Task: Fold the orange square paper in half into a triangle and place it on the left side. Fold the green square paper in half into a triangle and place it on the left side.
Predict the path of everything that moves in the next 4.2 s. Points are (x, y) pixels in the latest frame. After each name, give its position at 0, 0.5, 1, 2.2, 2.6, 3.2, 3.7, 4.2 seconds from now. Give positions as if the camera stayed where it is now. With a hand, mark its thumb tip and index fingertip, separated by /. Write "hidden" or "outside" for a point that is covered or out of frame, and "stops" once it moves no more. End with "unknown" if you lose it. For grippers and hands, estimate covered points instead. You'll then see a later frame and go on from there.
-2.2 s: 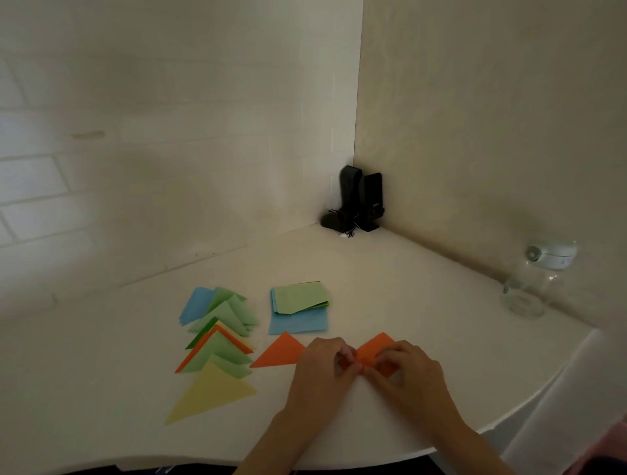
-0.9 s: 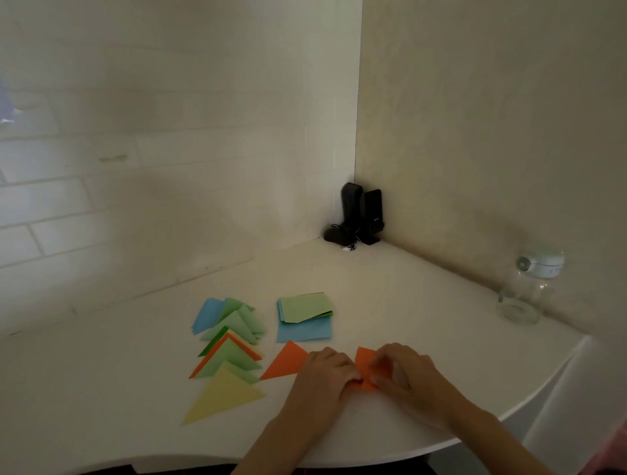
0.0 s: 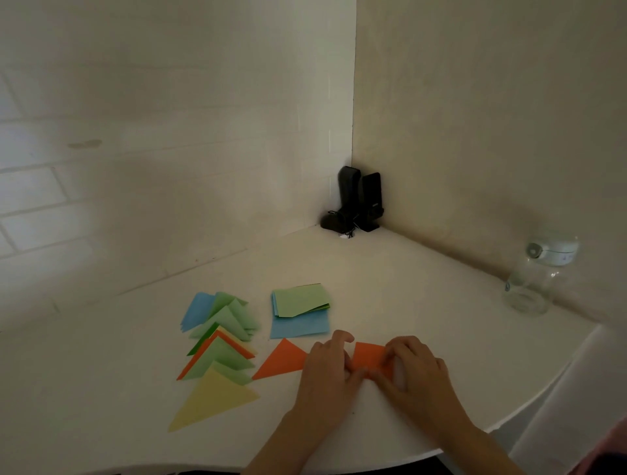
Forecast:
orange folding paper: (371, 359) (372, 365) (368, 372) (348, 365) (349, 366) (354, 363) (287, 355) (288, 357)
left hand: (366, 362)/(359, 339) (348, 354)/(363, 357) (374, 388)/(363, 383) (341, 361)/(329, 357) (325, 366)/(330, 360) (346, 359)/(349, 349) (275, 345)/(275, 340) (271, 355)/(272, 351)
right hand: (371, 369)/(382, 361) (380, 372)/(374, 345) (376, 380)/(374, 371) (356, 359)/(372, 354) (367, 365)/(373, 359) (367, 362)/(372, 364) (319, 318)/(313, 299) (292, 312)/(298, 305)

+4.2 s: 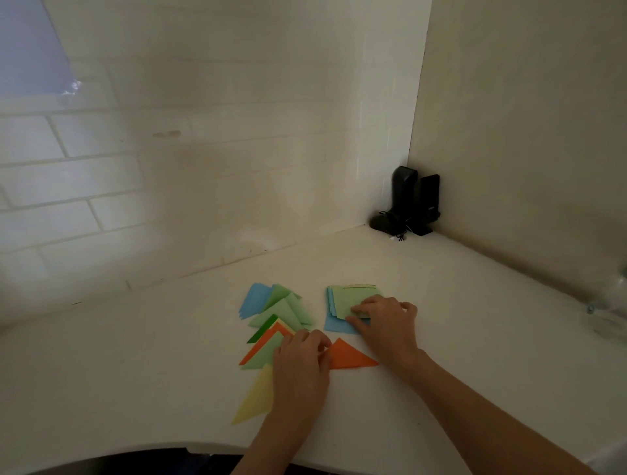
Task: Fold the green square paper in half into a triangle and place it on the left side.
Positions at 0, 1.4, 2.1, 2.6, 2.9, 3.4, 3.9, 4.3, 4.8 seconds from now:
light green folding paper: (355, 301) (436, 352) (431, 352) (434, 352) (433, 370) (433, 368) (432, 364) (433, 370) (432, 369)
left hand: (329, 352)/(331, 348) (433, 380)/(425, 377) (419, 374)/(424, 362) (412, 386)/(431, 365) (412, 382)/(428, 378) (432, 383)/(420, 385) (429, 378)/(414, 368) (412, 380)/(412, 367) (402, 376)/(424, 385)
right hand: (348, 312)/(352, 305) (434, 378)/(435, 379) (435, 383)/(436, 374) (431, 373)/(429, 368) (452, 393)/(448, 377) (440, 398)/(452, 397) (435, 387)/(447, 379) (444, 390)/(445, 362) (441, 361)/(438, 354)

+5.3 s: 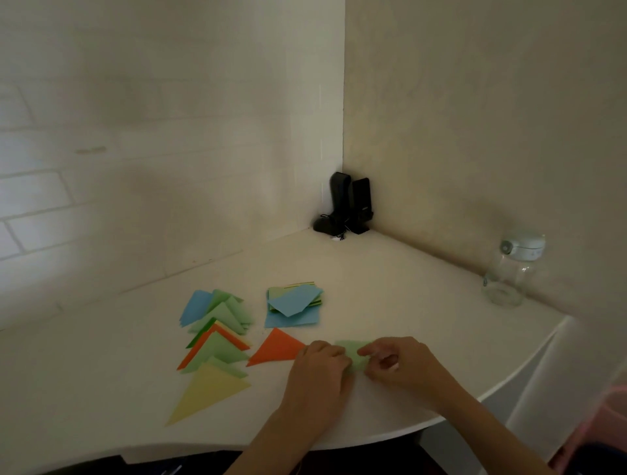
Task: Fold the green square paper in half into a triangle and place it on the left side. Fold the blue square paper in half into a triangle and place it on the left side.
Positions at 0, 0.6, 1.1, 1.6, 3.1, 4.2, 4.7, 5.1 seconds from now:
light green folding paper: (354, 355) (349, 351) (347, 350) (348, 354) (284, 351) stops
blue folding paper: (295, 299) (295, 299) (295, 299) (295, 299) (288, 297) (370, 312) (377, 345) (375, 342)
left hand: (351, 371)/(352, 370) (338, 354)/(327, 363) (343, 350)/(330, 348) (317, 353)/(325, 348) (277, 353)/(272, 340) (354, 363)/(361, 342) (356, 369)/(362, 352) (367, 359)/(359, 359)
right hand: (368, 367)/(359, 356) (358, 353)/(370, 361) (352, 351)/(376, 348) (373, 360)/(377, 352) (292, 310)/(290, 305) (361, 325)/(369, 327) (369, 367)/(378, 369) (374, 359)/(379, 365)

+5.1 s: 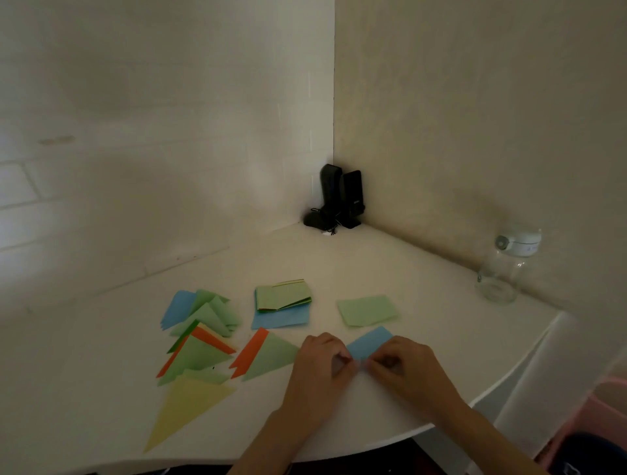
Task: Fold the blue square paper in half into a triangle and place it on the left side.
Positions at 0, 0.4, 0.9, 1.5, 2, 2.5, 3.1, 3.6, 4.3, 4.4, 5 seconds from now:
blue folding paper: (367, 344) (365, 348) (364, 349) (350, 356) (352, 353) (355, 350) (361, 360) (353, 357) (344, 352) (345, 354) (347, 358)
left hand: (360, 362)/(351, 361) (354, 361)/(354, 355) (333, 373)/(354, 350) (344, 368)/(345, 371) (350, 361)/(334, 364) (347, 358)/(331, 355) (350, 358)/(351, 352) (343, 368)/(347, 369) (348, 353)/(337, 347) (343, 353)/(335, 341) (330, 352)/(334, 346)
right hand: (367, 362)/(372, 367) (369, 371)/(372, 349) (362, 363)/(367, 359) (357, 383)/(361, 369) (361, 362)/(370, 368) (358, 363)/(364, 341) (383, 364)/(365, 349) (361, 370)/(358, 356) (352, 350)/(368, 351) (354, 351)/(370, 345) (365, 355)/(369, 350)

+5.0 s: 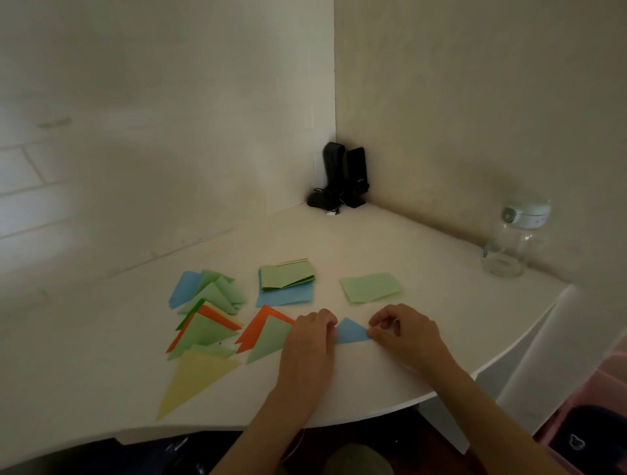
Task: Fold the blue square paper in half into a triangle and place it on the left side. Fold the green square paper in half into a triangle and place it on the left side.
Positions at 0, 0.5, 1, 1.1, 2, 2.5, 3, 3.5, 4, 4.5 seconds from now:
blue folding paper: (350, 332) (355, 331) (274, 336) (272, 336) (278, 339) stops
light green folding paper: (371, 287) (371, 287) (365, 285) (365, 286) (366, 311) (367, 308) (366, 313) (369, 319) (379, 317) (383, 318)
left hand: (333, 327)/(336, 321) (343, 325)/(342, 308) (275, 333)/(264, 335) (275, 337)/(265, 335) (356, 330)/(354, 330) (360, 323)/(351, 323) (341, 324)/(348, 320) (355, 331)/(358, 331) (375, 321)/(373, 313) (379, 325)/(368, 308)
right hand: (368, 329)/(371, 324) (371, 328)/(375, 322) (355, 305)/(362, 289) (354, 301)/(361, 292) (363, 332)/(370, 334) (365, 329)/(369, 318) (372, 320)/(366, 314) (374, 327)/(375, 325) (386, 329)/(388, 336) (379, 330)/(385, 315)

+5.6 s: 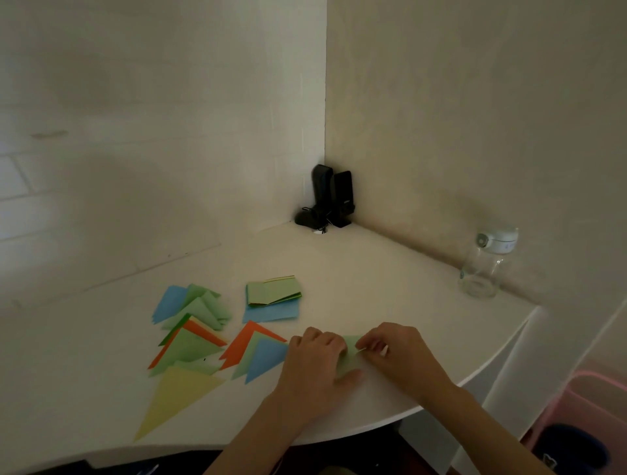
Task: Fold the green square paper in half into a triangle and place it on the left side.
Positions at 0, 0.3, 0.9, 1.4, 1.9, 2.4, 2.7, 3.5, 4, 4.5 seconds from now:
light green folding paper: (351, 352) (345, 347) (345, 343) (345, 349) (347, 347) (294, 362) (276, 366) (272, 364) (272, 364) hidden
stack of colored paper squares: (273, 298) (273, 298) (273, 298) (273, 298) (273, 298) (273, 298) (273, 298) (274, 297) (286, 295) (364, 297)
left hand: (361, 364)/(346, 349) (334, 355)/(339, 356) (344, 341)/(333, 338) (324, 346)/(326, 334) (345, 343)/(336, 326) (283, 357)/(278, 363) (266, 366)/(257, 352) (255, 307)/(253, 302) (274, 294)/(263, 283) (338, 303)/(342, 286)
right hand: (364, 353)/(356, 349) (352, 356)/(348, 350) (345, 346)/(361, 351) (359, 356)/(365, 341) (362, 356)/(364, 348) (341, 334)/(340, 332) (290, 303)/(288, 288) (286, 302)/(289, 308) (298, 291)/(304, 281) (384, 297)/(387, 285)

